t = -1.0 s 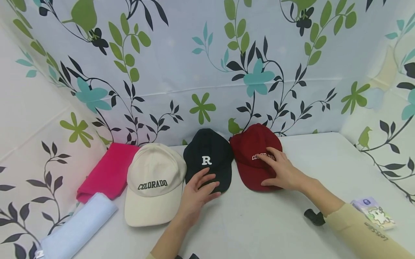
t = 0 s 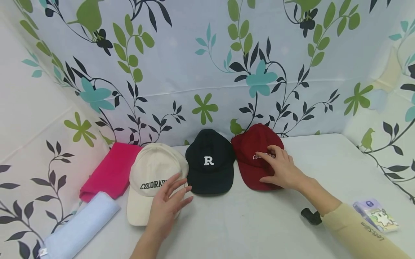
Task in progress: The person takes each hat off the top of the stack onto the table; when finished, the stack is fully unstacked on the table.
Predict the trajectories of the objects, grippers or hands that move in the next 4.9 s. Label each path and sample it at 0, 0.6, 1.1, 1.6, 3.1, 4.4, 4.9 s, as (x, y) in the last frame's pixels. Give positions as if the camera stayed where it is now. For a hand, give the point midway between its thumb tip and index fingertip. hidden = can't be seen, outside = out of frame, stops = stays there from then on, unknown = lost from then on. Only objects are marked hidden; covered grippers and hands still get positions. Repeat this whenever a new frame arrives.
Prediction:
left hand: (179, 180) (160, 187) (146, 194) (139, 197) (120, 203) (126, 207) (125, 206)
right hand: (255, 167) (252, 159) (234, 159) (214, 157) (173, 153) (169, 157) (169, 156)

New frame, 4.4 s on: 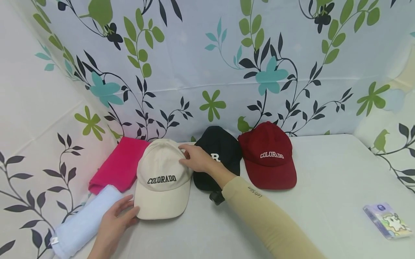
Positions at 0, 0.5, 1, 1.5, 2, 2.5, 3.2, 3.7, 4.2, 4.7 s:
cream COLORADO baseball cap: (163, 178) (163, 177) (160, 173) (157, 168) (160, 163) (175, 159) (195, 158) (211, 158) (225, 157) (240, 155)
left hand: (133, 201) (133, 200) (129, 195) (127, 191) (129, 185) (143, 180) (164, 178) (181, 178) (196, 177) (210, 174)
right hand: (176, 154) (176, 153) (173, 146) (170, 141) (175, 135) (191, 133) (211, 132) (228, 133) (242, 132) (257, 129)

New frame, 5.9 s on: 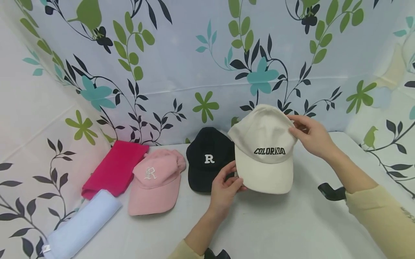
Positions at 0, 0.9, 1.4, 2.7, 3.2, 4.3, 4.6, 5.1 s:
cream COLORADO baseball cap: (267, 150) (283, 147) (292, 147) (314, 146) (319, 148) (316, 151) stops
left hand: (237, 171) (256, 169) (268, 167) (292, 166) (296, 166) (305, 174) (305, 175) (298, 173)
right hand: (284, 123) (303, 121) (313, 120) (335, 121) (340, 124) (331, 129) stops

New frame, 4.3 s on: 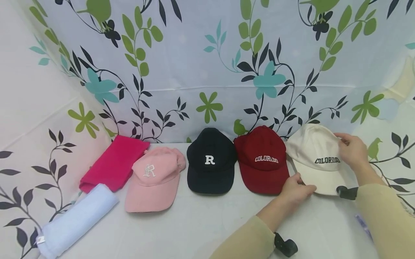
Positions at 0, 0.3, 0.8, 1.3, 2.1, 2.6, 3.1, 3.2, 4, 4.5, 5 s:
left hand: (306, 181) (306, 182) (299, 179) (299, 176) (291, 175) (279, 173) (263, 172) (261, 173) (241, 172) (232, 173) (218, 175)
right hand: (335, 138) (335, 138) (334, 137) (335, 134) (330, 139) (325, 148) (319, 162) (318, 165) (314, 171) (312, 171) (310, 169)

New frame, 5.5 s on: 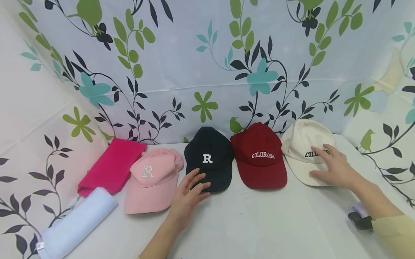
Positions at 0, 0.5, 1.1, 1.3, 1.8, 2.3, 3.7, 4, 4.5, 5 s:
left hand: (197, 176) (185, 180) (164, 184) (158, 185) (141, 191) (126, 197) (113, 202) (114, 203) (120, 204) (124, 205)
right hand: (307, 159) (303, 153) (286, 147) (277, 145) (248, 142) (222, 144) (173, 149) (169, 152) (166, 155) (166, 157)

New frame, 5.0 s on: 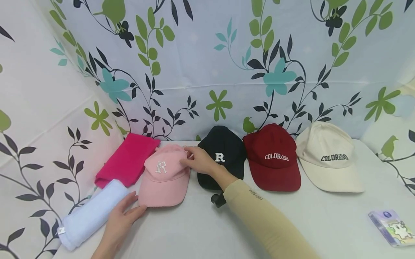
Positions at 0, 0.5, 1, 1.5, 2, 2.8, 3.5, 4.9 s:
pink baseball cap with R logo: (166, 176) (166, 175) (166, 175) (169, 172) (170, 169) (173, 163) stops
left hand: (138, 198) (139, 199) (141, 197) (142, 193) (144, 190) (149, 184) (150, 184) (147, 181)
right hand: (179, 154) (179, 155) (180, 154) (182, 151) (184, 149) (185, 144) (186, 145) (197, 143)

